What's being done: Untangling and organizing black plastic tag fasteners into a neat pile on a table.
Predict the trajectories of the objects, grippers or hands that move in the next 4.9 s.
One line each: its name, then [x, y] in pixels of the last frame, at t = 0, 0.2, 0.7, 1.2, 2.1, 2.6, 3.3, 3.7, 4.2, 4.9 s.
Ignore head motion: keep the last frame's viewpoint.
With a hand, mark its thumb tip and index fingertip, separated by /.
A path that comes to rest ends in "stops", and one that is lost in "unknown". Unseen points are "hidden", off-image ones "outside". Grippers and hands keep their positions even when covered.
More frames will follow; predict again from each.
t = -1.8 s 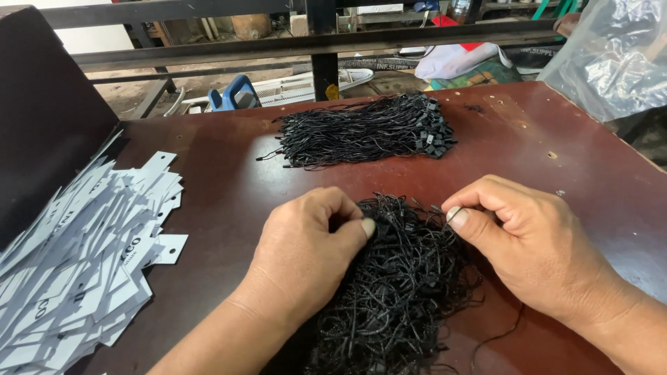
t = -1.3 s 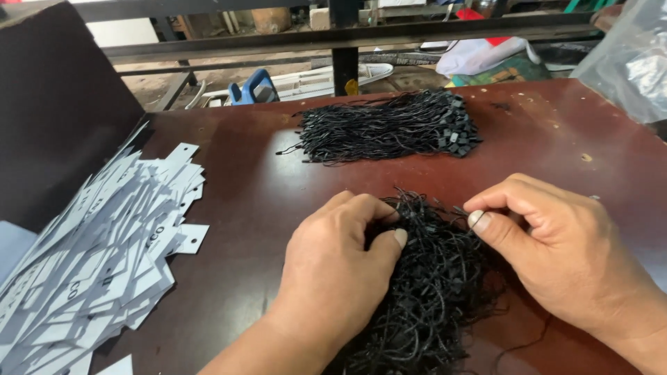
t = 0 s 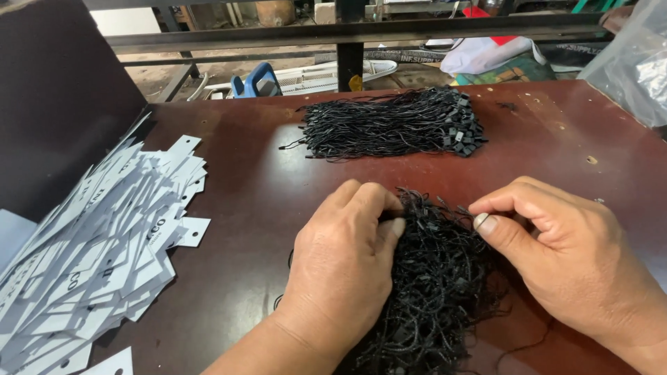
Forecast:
tangled heap of black tag fasteners: [429, 283] [434, 279] [448, 275] [436, 282] [458, 313] [436, 295] [436, 295] [312, 267] [432, 285] [440, 294]
black string tag fastener: [475, 229] [476, 226] [452, 209] [441, 226] [479, 219] [479, 228] hidden hidden [471, 199] [489, 174]
left hand: [391, 221]/[391, 214] [377, 233]/[376, 228] [414, 225]/[436, 200] [431, 226]/[425, 226] [463, 209]/[465, 205] [467, 185]/[442, 204] [485, 198]/[466, 229] [457, 219]/[449, 226] [434, 206]/[420, 221] [485, 156]/[475, 178]
right hand: [486, 219]/[478, 215] [486, 218]/[477, 215] [460, 203]/[446, 189] [446, 221]/[441, 222] [470, 216]/[470, 203] [458, 212]/[470, 196] [470, 209]/[475, 201] [468, 227]/[467, 239] [486, 165]/[460, 163] [484, 193]/[465, 164]

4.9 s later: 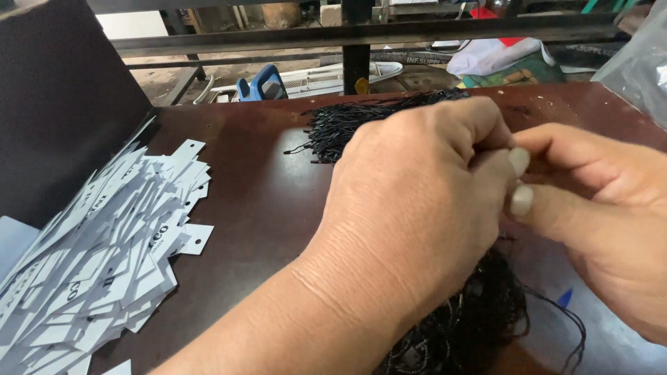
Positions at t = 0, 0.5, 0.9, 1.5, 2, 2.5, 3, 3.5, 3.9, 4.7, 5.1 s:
tangled heap of black tag fasteners: [459, 312] [437, 290] [433, 289] [412, 285] stops
black string tag fastener: [511, 182] [463, 193] [460, 193] [467, 161] [417, 175] [406, 104] [404, 95] [403, 87] [402, 80] [397, 101] hidden
left hand: [509, 164]/[496, 187] [422, 218]/[419, 229] [414, 204]/[409, 223] [410, 150]/[390, 174] [318, 172]/[302, 199] [319, 118]/[318, 132] [324, 106]/[324, 111] [326, 107]/[329, 107] [344, 136]/[345, 131] [323, 116]/[330, 120] [333, 128]/[346, 128]
right hand: [503, 201]/[482, 171] [522, 173]/[499, 156] [513, 189]/[511, 188] [540, 171]/[533, 180] [531, 170]/[529, 173] [495, 93]/[496, 95] [484, 77]/[500, 80] [495, 59]/[505, 62] [482, 77]/[489, 78] [463, 90]/[472, 92] [505, 124]/[496, 103]

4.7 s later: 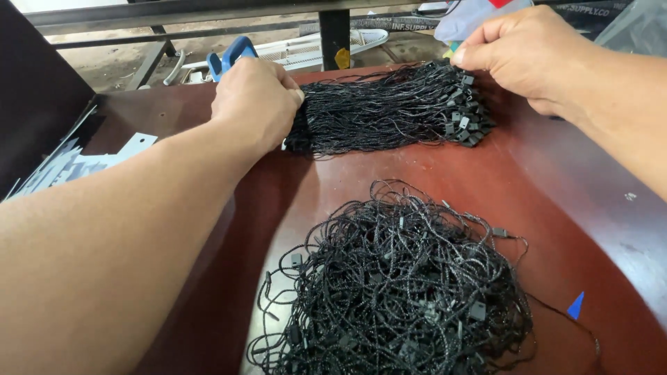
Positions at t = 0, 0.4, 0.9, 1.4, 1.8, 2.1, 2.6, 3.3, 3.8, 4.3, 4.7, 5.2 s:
tangled heap of black tag fasteners: [401, 290] [401, 290] [419, 291] [425, 302] [413, 308] [423, 294] [389, 319] [399, 321] [467, 367] [412, 321] [440, 335] [394, 299]
black string tag fastener: hidden hidden hidden hidden hidden [508, 235] [505, 243] [481, 251] [488, 244] [488, 200] [491, 177] [486, 201]
left hand: [290, 97]/[299, 101] [295, 116]/[313, 114] [393, 281]/[386, 240] [368, 270]/[371, 249] [372, 270]/[373, 250] [389, 290]/[361, 235] [324, 205]/[313, 203] [335, 222]/[339, 211] [492, 294]/[471, 223] [355, 231]/[379, 209] [480, 236]/[463, 278] [427, 160]/[407, 160]
right hand: [453, 59]/[463, 61] [506, 102]/[494, 75] [495, 258]/[487, 261] [520, 237]/[498, 222] [496, 295]/[518, 303] [536, 234]/[535, 237] [541, 238]/[528, 222] [488, 213]/[461, 203] [502, 229]/[472, 214] [544, 185]/[535, 179] [562, 86]/[562, 98] [551, 167]/[543, 176]

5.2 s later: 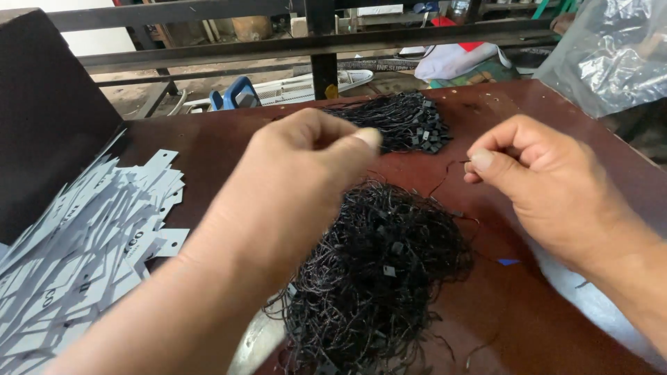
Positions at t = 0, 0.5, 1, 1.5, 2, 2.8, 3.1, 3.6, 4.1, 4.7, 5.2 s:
tangled heap of black tag fasteners: [370, 271] [370, 271] [370, 271] [370, 271] [370, 271] [370, 271] [370, 271] [384, 272] [386, 282] [392, 281] [391, 290]
black string tag fastener: [436, 185] [450, 159] [443, 146] [379, 181] [370, 126] [358, 110] hidden hidden hidden hidden hidden
black string tag fastener: hidden hidden hidden hidden hidden hidden hidden hidden hidden [414, 186] [408, 164]
left hand: [376, 140]/[367, 144] [431, 177]/[424, 198] [404, 161]/[415, 169] [289, 194]/[294, 202] [291, 134]/[283, 153] [281, 128]/[285, 135] [288, 131]/[293, 130] [350, 200]/[347, 211] [340, 222]/[355, 217] [349, 211]/[354, 194] [394, 179]/[389, 202]
right hand: [476, 157]/[472, 164] [481, 150]/[481, 137] [484, 140]/[481, 145] [473, 169]/[468, 165] [461, 114]/[462, 116] [431, 99]/[432, 102] [450, 130]/[440, 122] [422, 212]/[415, 211] [399, 173]/[389, 171] [417, 162]/[416, 160] [435, 146]/[423, 134]

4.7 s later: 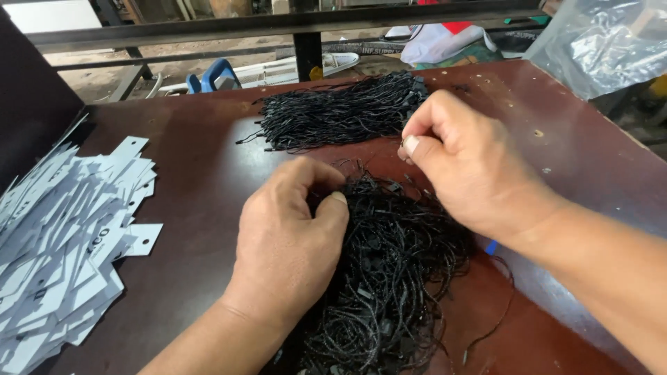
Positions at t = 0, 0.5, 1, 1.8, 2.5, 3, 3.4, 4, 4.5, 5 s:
tangled heap of black tag fasteners: [386, 276] [385, 287] [385, 287] [369, 260] [374, 266] [375, 271] [370, 267] [366, 252] stops
black string tag fastener: [406, 172] [402, 148] [399, 134] [405, 176] [407, 178] [403, 178] [389, 175] [369, 122] [353, 85] [346, 85]
left hand: [337, 200]/[342, 182] [387, 164]/[381, 190] [295, 141]/[293, 168] [307, 171]/[306, 194] [326, 182]/[321, 204] [324, 183]/[321, 205] [301, 162]/[308, 181] [274, 125]/[269, 159] [269, 95]/[261, 112] [269, 93]/[264, 105]
right hand: [410, 146]/[409, 144] [432, 127]/[417, 115] [504, 115]/[507, 108] [472, 160]/[468, 167] [469, 161]/[466, 161] [471, 161]/[466, 160] [483, 153]/[474, 156] [475, 116]/[470, 119] [437, 68]/[436, 72] [418, 69]/[417, 70]

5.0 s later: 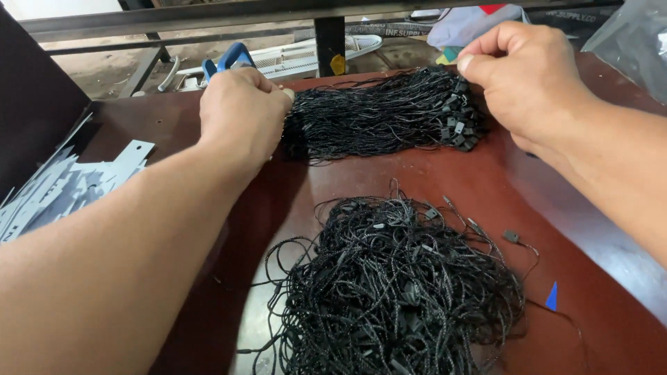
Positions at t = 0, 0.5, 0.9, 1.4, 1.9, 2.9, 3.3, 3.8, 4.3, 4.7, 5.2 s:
tangled heap of black tag fasteners: [396, 292] [396, 292] [396, 292] [425, 306] [419, 306] [448, 315] [317, 294] [390, 302] [385, 303] [388, 307] [390, 310]
left hand: [286, 93]/[280, 108] [284, 105]/[287, 114] [282, 123]/[271, 108] [394, 220]/[388, 223] [359, 242]/[371, 236] [458, 256]/[435, 232] [512, 290]/[490, 276] [485, 269]/[461, 276] [476, 267]/[458, 279] stops
right hand: [463, 64]/[462, 66] [475, 68]/[472, 68] [478, 212]/[462, 209] [482, 242]/[464, 233] [478, 268]/[490, 278] [507, 244]/[495, 239] [515, 249]/[509, 251] [494, 258]/[492, 255] [497, 253]/[500, 249] stops

